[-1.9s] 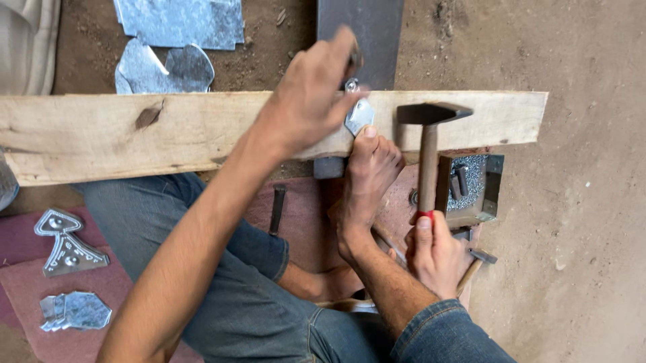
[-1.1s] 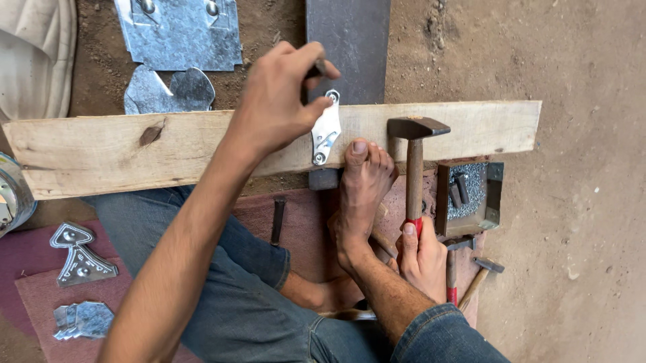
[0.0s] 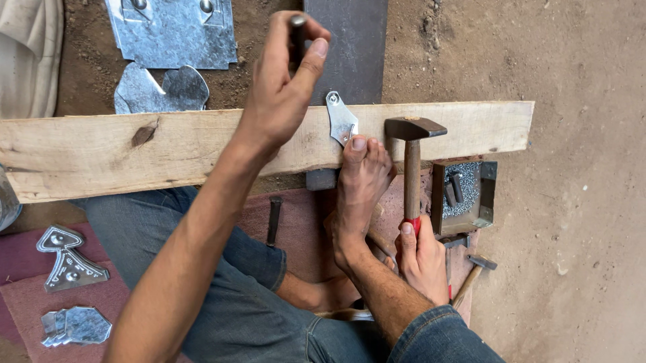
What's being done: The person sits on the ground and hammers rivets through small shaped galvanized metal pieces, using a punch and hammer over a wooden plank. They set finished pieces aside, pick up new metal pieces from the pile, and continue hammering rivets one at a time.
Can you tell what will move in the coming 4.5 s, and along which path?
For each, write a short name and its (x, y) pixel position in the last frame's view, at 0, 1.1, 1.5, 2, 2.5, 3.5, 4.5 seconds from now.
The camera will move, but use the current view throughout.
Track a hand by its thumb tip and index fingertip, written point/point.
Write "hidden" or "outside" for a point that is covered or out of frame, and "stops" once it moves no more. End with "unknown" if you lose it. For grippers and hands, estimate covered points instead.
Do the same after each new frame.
steel hammer with red-ended wooden handle: (412, 179) (420, 176) (583, 207) (461, 147) (526, 134) (449, 152) (486, 154)
short dark steel punch: (296, 40) (366, 89) (370, 90) (373, 93) (375, 94) (374, 100) (375, 103)
left hand: (335, 62)/(327, 47) (358, 100)/(376, 80) (359, 99)/(377, 86) (362, 98)/(379, 86) (365, 100)/(380, 89) (365, 112)/(381, 96) (367, 116)/(381, 102)
right hand: (406, 222)/(407, 234) (414, 200)/(407, 212) (547, 216)/(497, 218) (468, 186)/(448, 194) (473, 186)/(453, 200) (465, 192)/(448, 195) (454, 202)/(438, 209)

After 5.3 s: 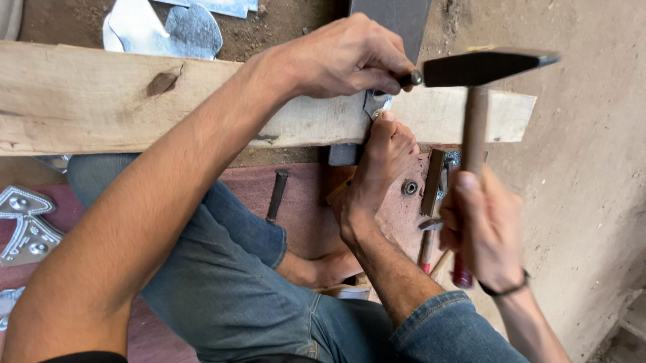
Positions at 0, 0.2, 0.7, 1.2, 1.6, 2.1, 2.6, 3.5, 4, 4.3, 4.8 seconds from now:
steel hammer with red-ended wooden handle: (474, 146) (538, 139) (570, 138) (480, 153) (461, 155) (451, 160) (457, 149) (470, 149) (491, 146) (533, 148) (455, 149)
left hand: (395, 94)/(412, 80) (394, 95)/(415, 80) (393, 98)/(412, 86) (392, 100)/(410, 88) (394, 88)/(411, 76) (390, 82)/(411, 68) (388, 82)/(406, 69) (395, 82)/(414, 70) (398, 84)/(415, 72) stops
right hand: (467, 180)/(448, 195) (504, 187)/(476, 193) (511, 183)/(474, 191) (475, 188)/(451, 199) (458, 181)/(442, 201) (454, 189)/(434, 201) (456, 174)/(437, 190) (482, 178)/(453, 191) (494, 188)/(464, 195) (507, 189)/(470, 197) (486, 191)/(454, 196)

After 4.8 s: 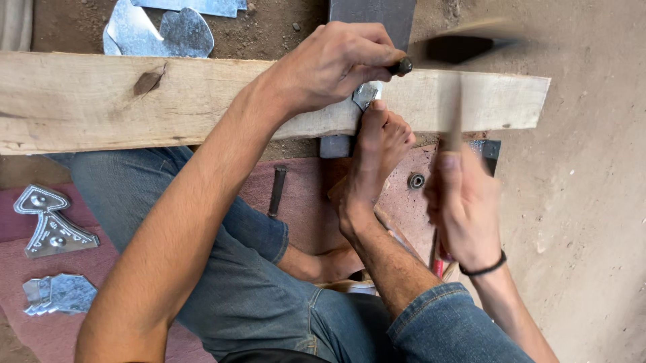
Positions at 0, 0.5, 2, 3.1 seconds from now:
steel hammer with red-ended wooden handle: (451, 136) (428, 215) (417, 225) (417, 225)
short dark steel punch: (398, 68) (331, 177) (300, 216) (300, 216)
small diamond-shaped galvanized metal piece: (366, 94) (366, 94) outside outside
wooden mallet: (383, 217) (383, 217) (463, 215) (440, 41)
left hand: (386, 76)/(401, 60) (330, 184)/(339, 168) outside (314, 6)/(307, 2)
right hand: (481, 178)/(453, 186) (362, 128)/(370, 108) (375, 111)/(379, 99) (424, 146)/(400, 150)

